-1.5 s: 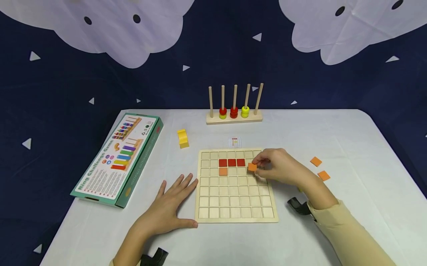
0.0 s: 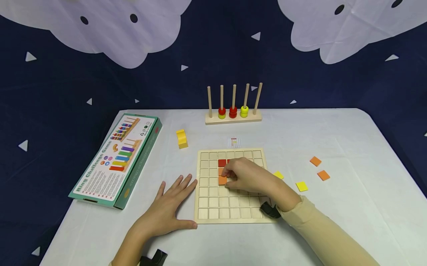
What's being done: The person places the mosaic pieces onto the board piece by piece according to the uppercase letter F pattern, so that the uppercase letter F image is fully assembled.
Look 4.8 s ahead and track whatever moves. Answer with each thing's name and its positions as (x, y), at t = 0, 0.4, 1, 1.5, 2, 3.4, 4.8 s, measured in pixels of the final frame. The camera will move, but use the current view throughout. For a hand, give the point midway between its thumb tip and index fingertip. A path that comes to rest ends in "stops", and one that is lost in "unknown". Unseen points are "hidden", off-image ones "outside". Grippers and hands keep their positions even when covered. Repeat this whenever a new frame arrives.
right hand: (226, 182) (226, 182) (230, 181) (259, 169) (292, 160) (315, 161) (314, 162)

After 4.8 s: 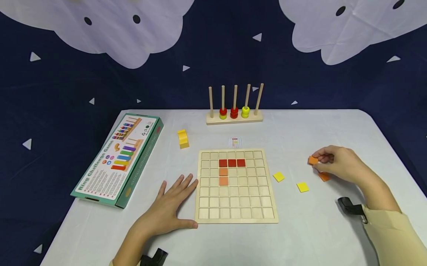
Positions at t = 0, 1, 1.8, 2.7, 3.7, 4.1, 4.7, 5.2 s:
orange square tile: (313, 160) (270, 165) (231, 189) (224, 191) stops
right hand: (315, 163) (272, 168) (233, 190) (226, 193) (247, 179) (282, 171) (319, 175) (324, 178)

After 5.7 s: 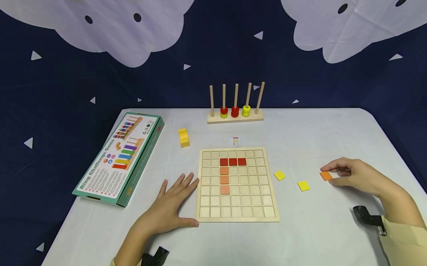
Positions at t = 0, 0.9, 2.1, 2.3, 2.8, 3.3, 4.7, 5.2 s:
orange square tile: (326, 176) (323, 174) (286, 174) (273, 179) (244, 191) (230, 198) (225, 199) (225, 199)
right hand: (325, 176) (324, 176) (287, 177) (275, 182) (246, 194) (230, 200) (226, 200) (226, 201)

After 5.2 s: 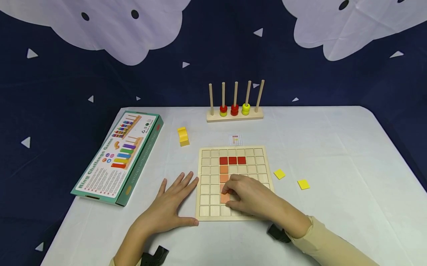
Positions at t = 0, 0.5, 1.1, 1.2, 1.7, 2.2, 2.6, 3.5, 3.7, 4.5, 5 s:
yellow square tile: (280, 174) (280, 174) (280, 174) (280, 174) (280, 174) (280, 174) (280, 174) (279, 173) (278, 173) (252, 173) (237, 177)
right hand: (226, 200) (227, 202) (231, 198) (236, 195) (270, 176) (284, 174) (283, 174) (280, 175) (280, 175) (256, 176) (241, 179)

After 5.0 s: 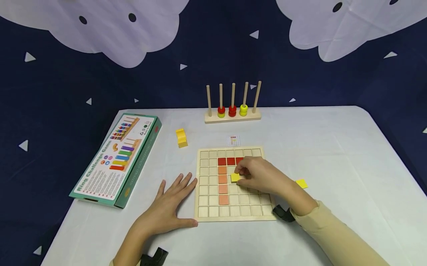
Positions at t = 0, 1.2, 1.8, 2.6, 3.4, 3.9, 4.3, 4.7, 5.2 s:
yellow square tile: (302, 183) (302, 183) (302, 183) (302, 183) (302, 184) (301, 183) (300, 181) (287, 178) (262, 176)
right hand: (239, 179) (236, 181) (252, 179) (295, 184) (303, 186) (303, 185) (301, 184) (290, 181) (265, 178)

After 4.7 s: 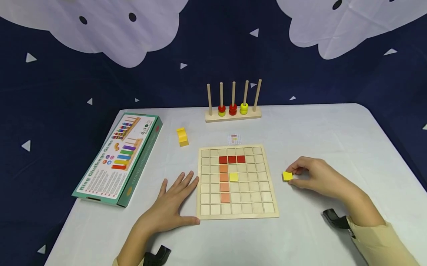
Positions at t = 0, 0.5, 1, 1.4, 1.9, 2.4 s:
yellow square tile: (288, 176) (263, 174) (246, 175) (244, 176) (243, 176) hidden
right hand: (290, 179) (266, 176) (249, 178) (247, 178) (246, 179) unknown

